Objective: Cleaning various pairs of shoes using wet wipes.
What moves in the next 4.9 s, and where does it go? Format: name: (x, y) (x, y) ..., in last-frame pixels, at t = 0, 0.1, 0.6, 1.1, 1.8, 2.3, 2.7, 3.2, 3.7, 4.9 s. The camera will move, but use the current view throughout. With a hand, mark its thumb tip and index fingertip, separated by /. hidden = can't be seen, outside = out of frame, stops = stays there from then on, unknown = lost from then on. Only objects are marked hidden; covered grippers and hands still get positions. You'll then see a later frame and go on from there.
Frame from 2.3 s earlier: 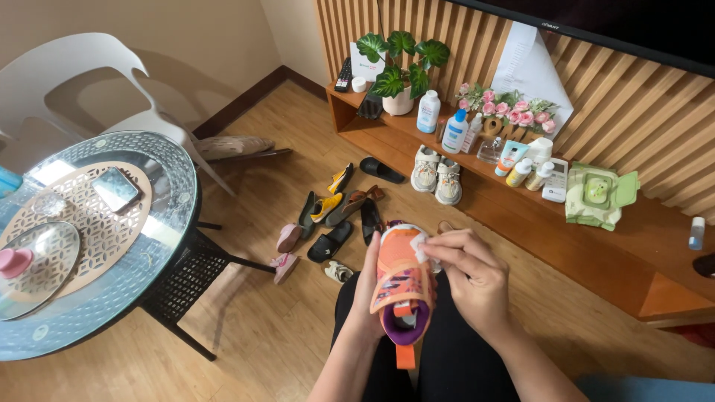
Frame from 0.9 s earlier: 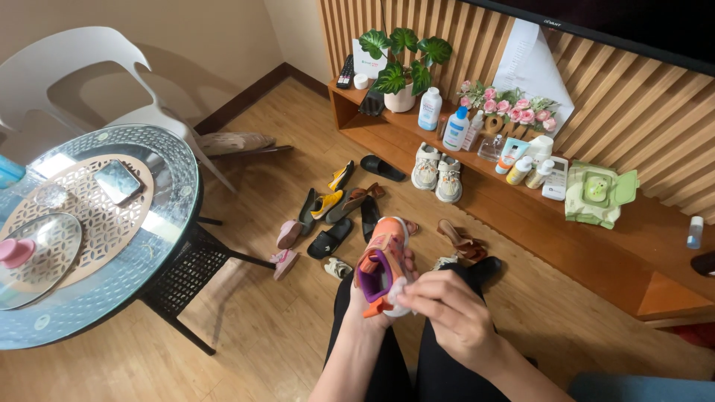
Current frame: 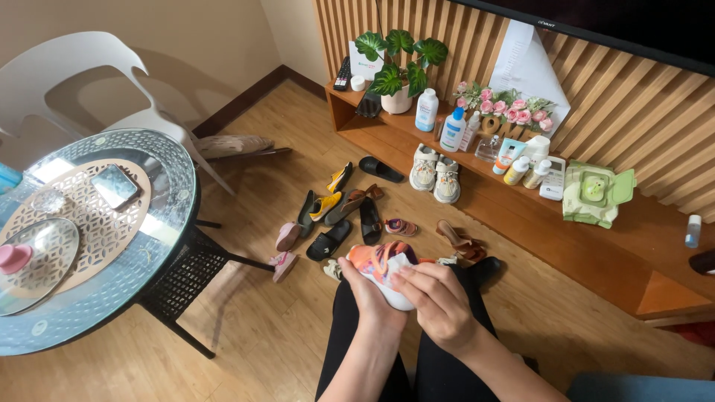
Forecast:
orange toddler sneaker: (378, 268) (377, 268) (371, 261) (374, 258) (362, 257) (395, 275) (393, 265) (371, 258) (442, 267) (487, 228)
white wet wipe: (398, 268) (402, 266) (399, 275) (399, 282) (422, 284) (407, 263) (391, 301) (442, 262) hidden (509, 256)
left hand: (339, 260)/(389, 249) (332, 260)/(383, 244) (334, 260)/(378, 238) (324, 258)/(367, 232) (314, 263)/(338, 222) (353, 262)/(390, 232) (352, 262)/(382, 285) (349, 284)/(334, 248) (455, 330)/(432, 289) (490, 258)/(490, 241)
right hand: (402, 285)/(395, 275) (405, 282)/(400, 271) (405, 289)/(395, 278) (407, 300)/(395, 291) (439, 284)/(428, 280) (424, 265)/(409, 260) (406, 316)/(390, 306) (447, 260)/(444, 253) (456, 268)/(444, 260) (492, 251)/(496, 249)

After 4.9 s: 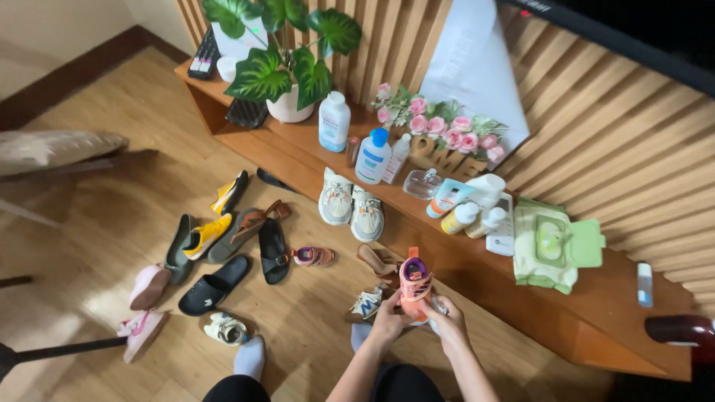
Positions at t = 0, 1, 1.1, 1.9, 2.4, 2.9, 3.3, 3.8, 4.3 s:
orange toddler sneaker: (414, 288) (422, 233) (417, 229) stops
orange toddler sneaker: (314, 256) (314, 256) (314, 256) (314, 256) (314, 256) (324, 249) (324, 258) (298, 261) (280, 336)
white wet wipe: (439, 306) (444, 260) (445, 262) (348, 287) (345, 262) (346, 255) (347, 264) (330, 269) (342, 326)
left hand: (419, 315)/(419, 292) (419, 256)/(409, 236) (414, 259)/(403, 242) (316, 283)/(315, 281) (293, 264)/(294, 259) (313, 250)/(305, 243) (308, 260)/(304, 249) (272, 254)/(271, 256) (253, 361)/(249, 310)
right hand: (421, 302)/(425, 296) (432, 249)/(442, 248) (436, 252)/(444, 250) (337, 278)/(341, 272) (337, 259)/(343, 252) (339, 252)/(346, 243) (340, 261)/(347, 252) (322, 263)/(328, 252) (332, 322)/(334, 288)

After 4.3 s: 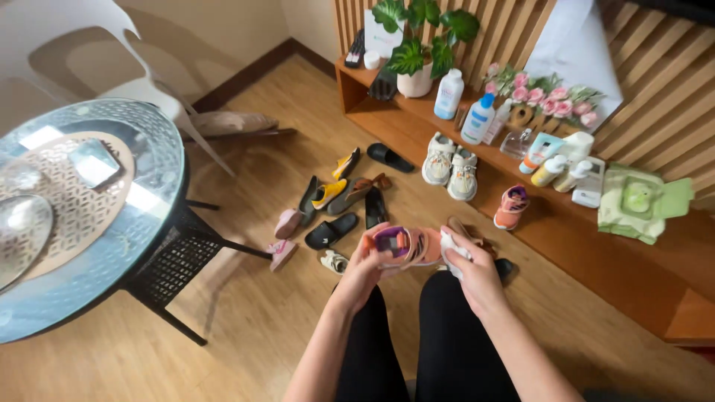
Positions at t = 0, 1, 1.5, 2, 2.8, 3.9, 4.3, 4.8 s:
orange toddler sneaker: (407, 247) (420, 340) (426, 353) (429, 342) (422, 344) (430, 363) (430, 358) (432, 368)
white wet wipe: (452, 252) (500, 323) (462, 365) (440, 398) (426, 387) (465, 371) (453, 388) (454, 393)
left hand: (392, 253)/(387, 224) (422, 374)/(395, 303) (441, 375)/(419, 312) (433, 358)/(416, 307) (422, 353)/(419, 321) (429, 380)/(420, 326) (440, 380)/(424, 328) (439, 394)/(416, 339)
right hand: (445, 247)/(448, 224) (492, 323)/(483, 290) (469, 362)/(455, 372) (473, 383)/(442, 399) (449, 393)/(430, 381) (482, 368)/(468, 359) (470, 389)/(456, 377) (474, 398)/(457, 380)

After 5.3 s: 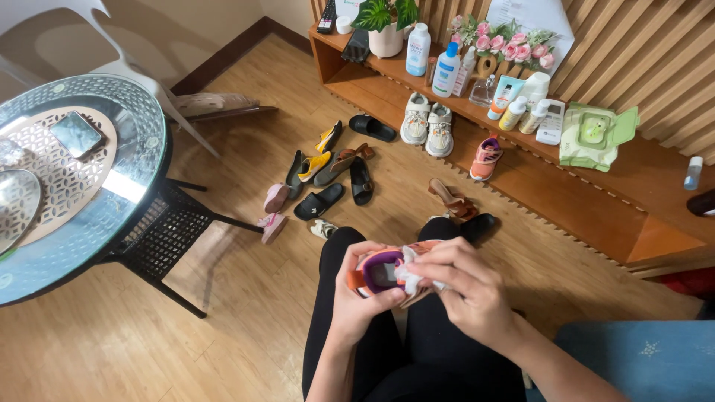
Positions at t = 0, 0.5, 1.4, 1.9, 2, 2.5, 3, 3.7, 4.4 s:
orange toddler sneaker: (391, 272) (393, 276) (408, 260) (403, 256) (404, 257) (409, 257) (426, 256) (415, 262) (417, 270)
white wet wipe: (410, 271) (417, 269) (402, 288) (402, 285) (410, 271) (401, 293) (405, 284) (398, 278) (438, 247)
left hand: (405, 295)/(382, 252) (409, 298)/(383, 253) (424, 288)/(400, 253) (404, 281)/(401, 256) (416, 274)/(400, 255) (408, 277)/(403, 254) (421, 283)/(413, 247) (423, 285)/(400, 254) (425, 292)/(410, 259)
right hand: (434, 269)/(411, 266) (437, 261)/(414, 258) (420, 275)/(401, 276) (419, 277)/(404, 274) (427, 263)/(412, 264) (420, 288)/(403, 286) (415, 281)/(402, 280) (419, 268)/(403, 272) (443, 238)/(427, 244)

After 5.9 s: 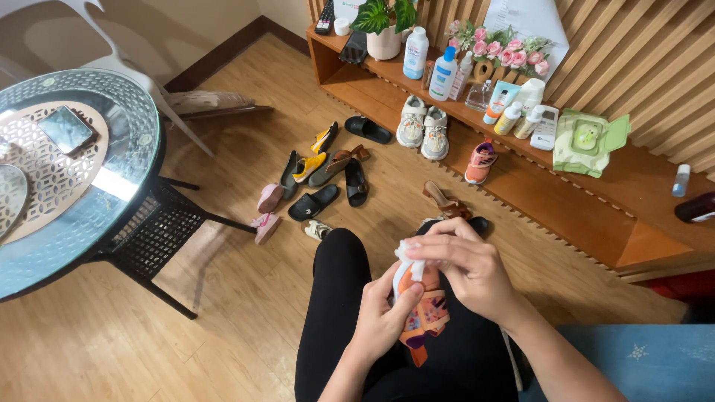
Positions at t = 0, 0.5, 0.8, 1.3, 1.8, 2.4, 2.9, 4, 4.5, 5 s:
orange toddler sneaker: (420, 301) (420, 304) (415, 293) (411, 292) (397, 299) (351, 278) (391, 298) (352, 274) (348, 268) (360, 272)
white wet wipe: (410, 257) (402, 277) (404, 269) (397, 262) (405, 265) (380, 284) (393, 269) (378, 280) (368, 303) (384, 277)
left hand: (422, 284)/(426, 269) (422, 281)/(425, 271) (406, 276)/(409, 261) (388, 275)/(397, 258) (377, 262)/(386, 243) (320, 246)/(344, 238) (369, 256)/(382, 259) (334, 251)/(360, 245) (331, 246)/(339, 236) (313, 253)/(362, 243)
right hand: (430, 251)/(407, 254) (427, 266)/(411, 273) (426, 259)/(412, 264) (422, 262)/(407, 259) (426, 264)/(407, 263) (391, 298)/(379, 289) (412, 272)/(397, 261) (398, 290)/(377, 278) (390, 314)/(370, 307) (400, 280)/(385, 276)

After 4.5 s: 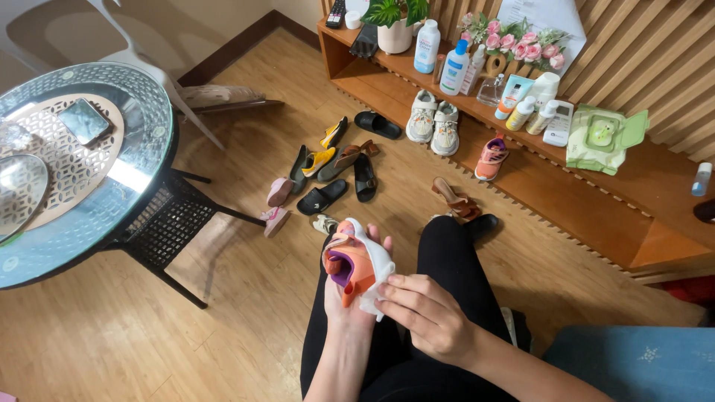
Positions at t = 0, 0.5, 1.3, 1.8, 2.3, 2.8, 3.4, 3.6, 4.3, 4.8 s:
orange toddler sneaker: (355, 262) (368, 266) (366, 269) (386, 274) (378, 275) (385, 252) (384, 250) (387, 249) (350, 257) (367, 262)
white wet wipe: (375, 297) (391, 272) (405, 259) (398, 285) (405, 279) (386, 280) (389, 273) (395, 278) (370, 300) (388, 269)
left hand: (338, 240)/(346, 230) (320, 247)/(370, 237) (360, 242)/(371, 239) (356, 235)/(394, 248) (347, 244)/(393, 245) (353, 258)/(381, 220) (351, 250)/(379, 248) (367, 253)/(373, 228) (300, 254)/(342, 233) (335, 258)/(382, 245)
right hand: (397, 308)/(378, 301) (408, 274)/(393, 270) (431, 262)/(407, 258) (417, 290)/(400, 283) (423, 287)/(407, 281) (393, 308)/(379, 293) (394, 309)/(380, 293) (402, 294)/(390, 279) (380, 315)/(369, 300) (396, 284)/(390, 265)

